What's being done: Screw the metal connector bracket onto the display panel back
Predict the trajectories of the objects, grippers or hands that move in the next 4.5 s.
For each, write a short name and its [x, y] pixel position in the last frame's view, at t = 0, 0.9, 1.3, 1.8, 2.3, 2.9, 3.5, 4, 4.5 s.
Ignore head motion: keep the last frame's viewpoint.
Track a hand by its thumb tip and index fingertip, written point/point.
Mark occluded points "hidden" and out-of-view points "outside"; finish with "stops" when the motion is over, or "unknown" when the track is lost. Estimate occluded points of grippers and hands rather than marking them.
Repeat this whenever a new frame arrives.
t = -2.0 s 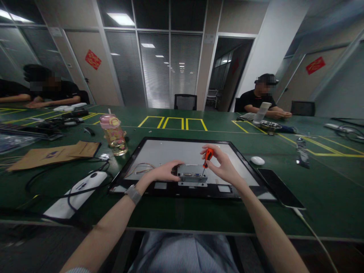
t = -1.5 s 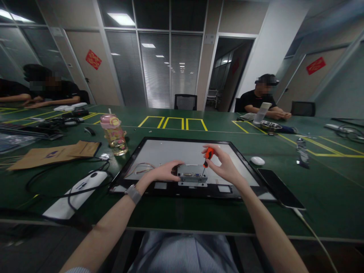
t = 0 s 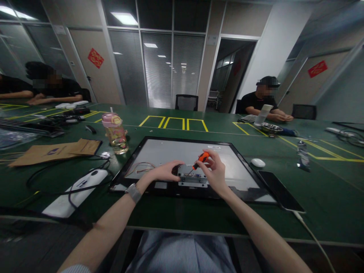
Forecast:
orange and black screwdriver: [200, 161] [194, 160] [195, 160] [194, 160] [193, 161] [195, 159] [214, 152] [216, 167] hidden
right hand: [198, 162]/[204, 152] [200, 157]/[195, 150] [200, 158]/[195, 151] [195, 162]/[193, 152] [194, 164]/[192, 153] [195, 163]/[195, 150] [215, 154]/[211, 148] [216, 168]/[217, 166] [205, 182]/[199, 162]

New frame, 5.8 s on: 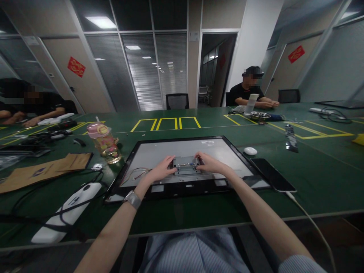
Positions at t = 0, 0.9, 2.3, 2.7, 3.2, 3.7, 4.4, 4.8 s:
orange and black screwdriver: hidden hidden [213, 163] [213, 163] [213, 163] [213, 163] [214, 162] [205, 152]
metal connector bracket: [186, 165] [188, 173] stops
left hand: [177, 169]/[177, 156] [176, 180]/[179, 163] [178, 180]/[181, 183] [179, 181]/[180, 185] [196, 192]/[202, 177] [195, 192]/[200, 180] [196, 190]/[199, 180] [196, 185]/[200, 178]
right hand: [198, 168]/[195, 159] [202, 178]/[198, 164] [208, 153]/[207, 156] [206, 155]/[205, 157] [206, 154]/[204, 156] [210, 153]/[208, 155] [216, 163]/[217, 162] [207, 155]/[207, 154]

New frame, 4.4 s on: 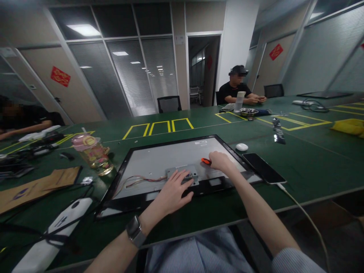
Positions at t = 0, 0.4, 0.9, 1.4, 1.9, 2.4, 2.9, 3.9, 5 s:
orange and black screwdriver: [209, 162] [199, 153] [172, 166] [159, 163] [161, 164] [162, 165] [164, 165] [162, 165] [168, 166]
left hand: [192, 193]/[195, 182] [191, 188]/[195, 180] [172, 165]/[176, 160] [161, 161]/[153, 152] [163, 164]/[156, 154] [165, 166]/[158, 155] [171, 165]/[164, 157] [168, 165]/[162, 156] [173, 170]/[171, 157]
right hand: [210, 162]/[212, 162] [201, 155]/[201, 154] [178, 168]/[179, 177] [184, 167]/[181, 168] stops

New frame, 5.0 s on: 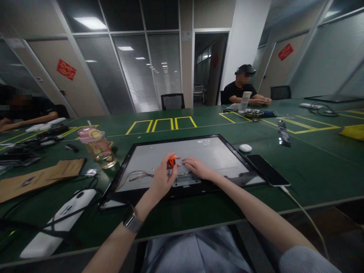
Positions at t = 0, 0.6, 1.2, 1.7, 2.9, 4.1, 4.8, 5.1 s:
left hand: [176, 166]/[175, 154] [167, 152]/[171, 150] [167, 152]/[170, 151] [166, 152]/[169, 149] [166, 153]/[171, 151] [170, 156]/[171, 151] stops

